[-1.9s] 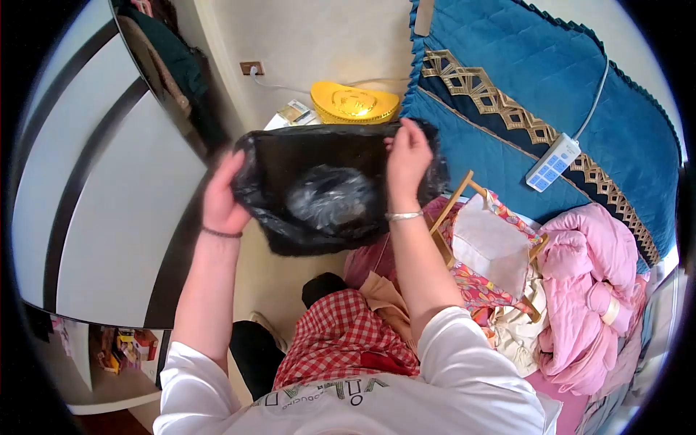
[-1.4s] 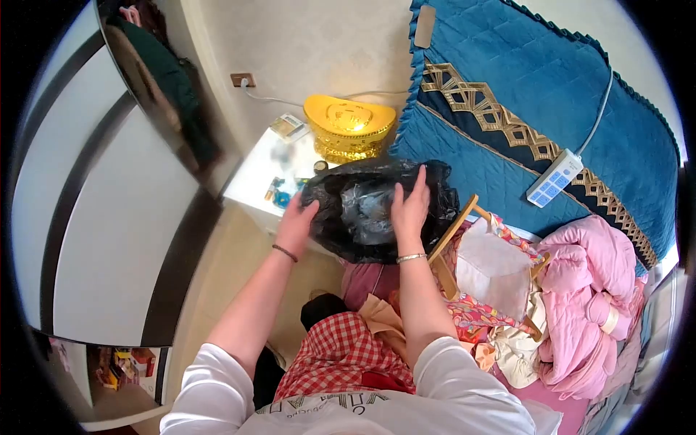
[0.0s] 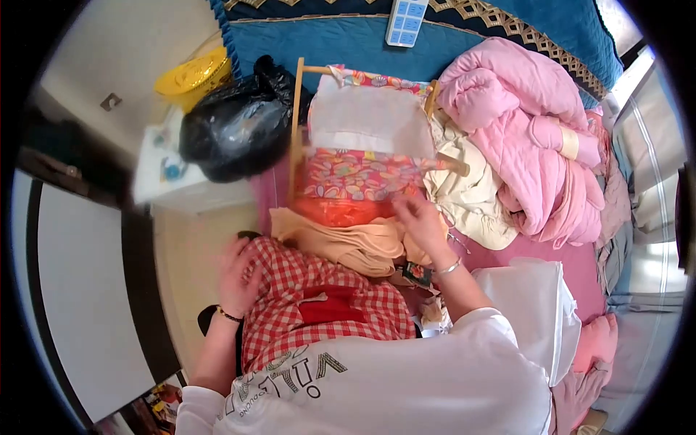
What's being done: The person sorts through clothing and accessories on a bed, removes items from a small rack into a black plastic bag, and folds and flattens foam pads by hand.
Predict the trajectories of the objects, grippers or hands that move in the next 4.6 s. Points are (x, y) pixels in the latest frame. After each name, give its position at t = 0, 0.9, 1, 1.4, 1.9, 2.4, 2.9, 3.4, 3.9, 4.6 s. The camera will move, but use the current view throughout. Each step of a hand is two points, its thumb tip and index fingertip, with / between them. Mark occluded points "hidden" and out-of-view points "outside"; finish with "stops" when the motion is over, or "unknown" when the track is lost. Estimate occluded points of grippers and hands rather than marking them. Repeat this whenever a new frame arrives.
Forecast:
long peach foam pads: (348, 237) (324, 247) (324, 246) (309, 266) (264, 265) (219, 310) (189, 322) (203, 325) (191, 319) (208, 308)
left hand: (255, 266)/(252, 250) (279, 299)/(274, 276) (290, 300)/(286, 274) (280, 262)/(281, 246) (194, 282)/(195, 265) (209, 317)/(214, 291) (163, 303)/(175, 278) (178, 340)/(180, 301) (180, 324)/(164, 276) (232, 340)/(236, 315)
right hand: (395, 206)/(396, 202) (352, 225)/(349, 216) (356, 222)/(354, 211) (348, 239)/(339, 220) (335, 258)/(331, 243) (229, 319)/(217, 267) (212, 335)/(195, 340) (204, 291)/(208, 285) (184, 305)/(182, 286) (181, 258)/(180, 251)

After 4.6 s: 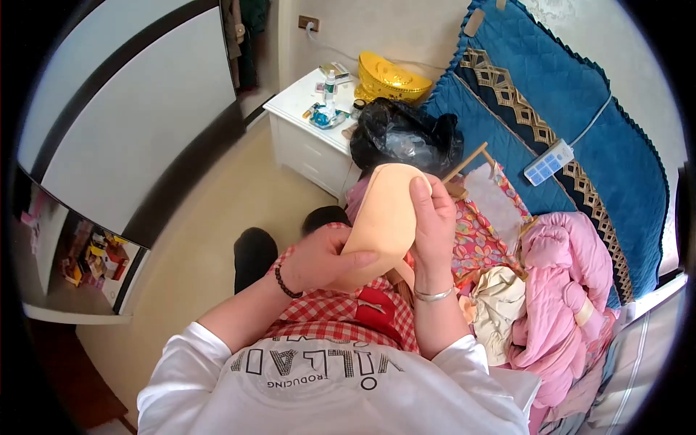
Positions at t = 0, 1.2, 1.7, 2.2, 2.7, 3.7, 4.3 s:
long peach foam pads: (381, 225) (335, 234) (353, 258) (358, 237) (355, 243) (379, 246) (482, 204)
left hand: (373, 261)/(380, 249) (316, 221)/(340, 211) (339, 237)/(358, 232) (350, 241)/(349, 222) (348, 231)/(350, 230) (379, 244)/(380, 229) (370, 263)/(372, 259)
right hand: (417, 181)/(407, 177) (366, 254)/(361, 238) (377, 250)/(381, 228) (362, 248)/(361, 227) (366, 242)/(365, 230) (390, 245)/(392, 233) (489, 206)/(488, 205)

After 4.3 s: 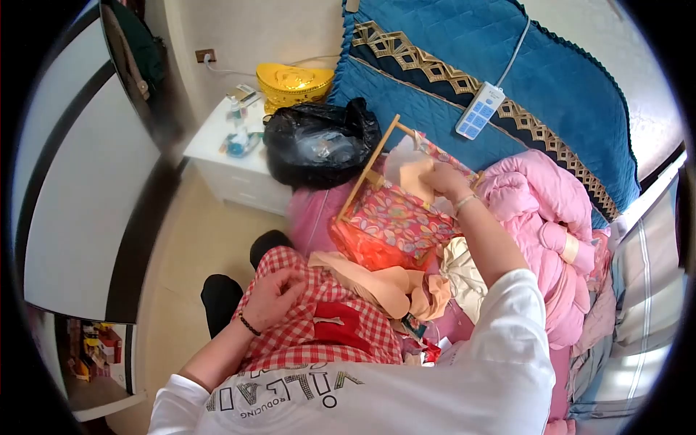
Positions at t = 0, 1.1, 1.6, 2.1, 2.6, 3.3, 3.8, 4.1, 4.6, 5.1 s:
long peach foam pads: (375, 283) (366, 281) (323, 273) (293, 281) (289, 276) (279, 262) (260, 264) (259, 265) (278, 239) (291, 252)
left hand: (302, 285)/(304, 280) (326, 264)/(326, 258) (297, 266)/(297, 263) (252, 283)/(254, 285) (255, 294)/(249, 257) (259, 264)/(260, 248) (221, 256)/(231, 243) (220, 267)/(229, 246) (278, 268)/(280, 248) (284, 309)/(300, 286)
right hand: (425, 179)/(424, 178) (391, 266)/(392, 250) (378, 279)/(380, 270) (348, 282)/(345, 273) (326, 265)/(325, 252) (293, 257)/(300, 241) (261, 247)/(266, 236) (258, 239)/(265, 232) (285, 176)/(285, 184) (297, 152)/(306, 145)

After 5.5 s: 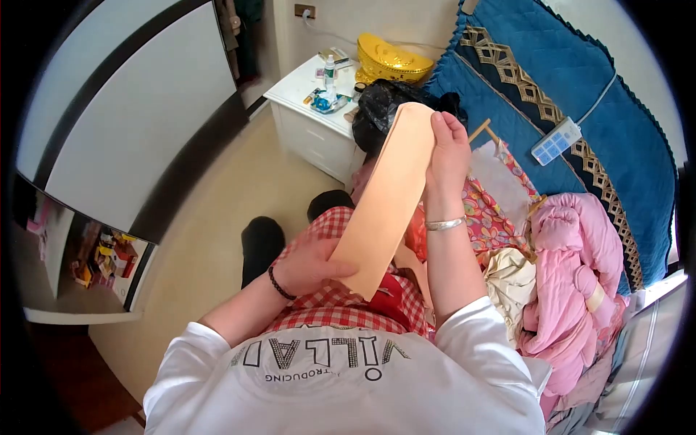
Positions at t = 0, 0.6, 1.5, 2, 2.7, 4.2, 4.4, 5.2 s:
long peach foam pads: (387, 201) (335, 213) (299, 222) (331, 225) (317, 216) (333, 239) (332, 237) (326, 232)
left hand: (353, 269)/(367, 250) (322, 179)/(337, 168) (254, 159)/(268, 150) (317, 196)/(338, 187) (302, 188)/(316, 179) (322, 241)/(334, 227) (311, 219)/(327, 217) (308, 203)/(317, 210)
right hand: (436, 116)/(438, 115) (353, 178)/(351, 162) (366, 306)/(339, 278) (346, 208)/(343, 200) (333, 230)/(336, 211) (349, 230)/(347, 224) (353, 228)/(345, 226) (343, 218)/(339, 210)

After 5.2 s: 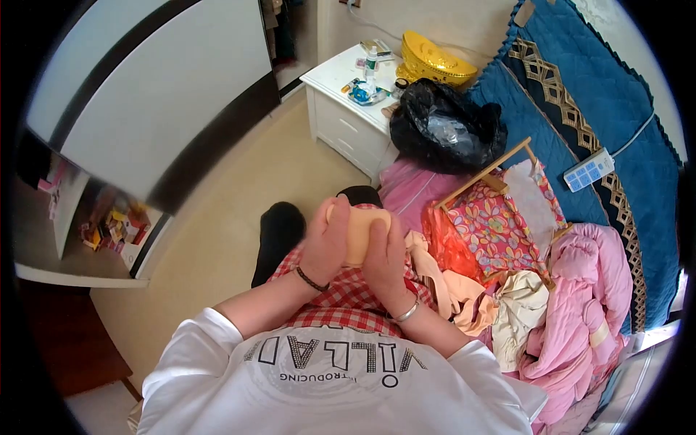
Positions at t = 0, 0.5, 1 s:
long peach foam pads: (358, 234) (371, 218) (398, 215)
left hand: (343, 202)/(351, 209) (366, 229)/(364, 209) (382, 186)/(386, 192)
right hand: (378, 221)/(374, 213) (389, 216)/(391, 204) (408, 220)/(419, 207)

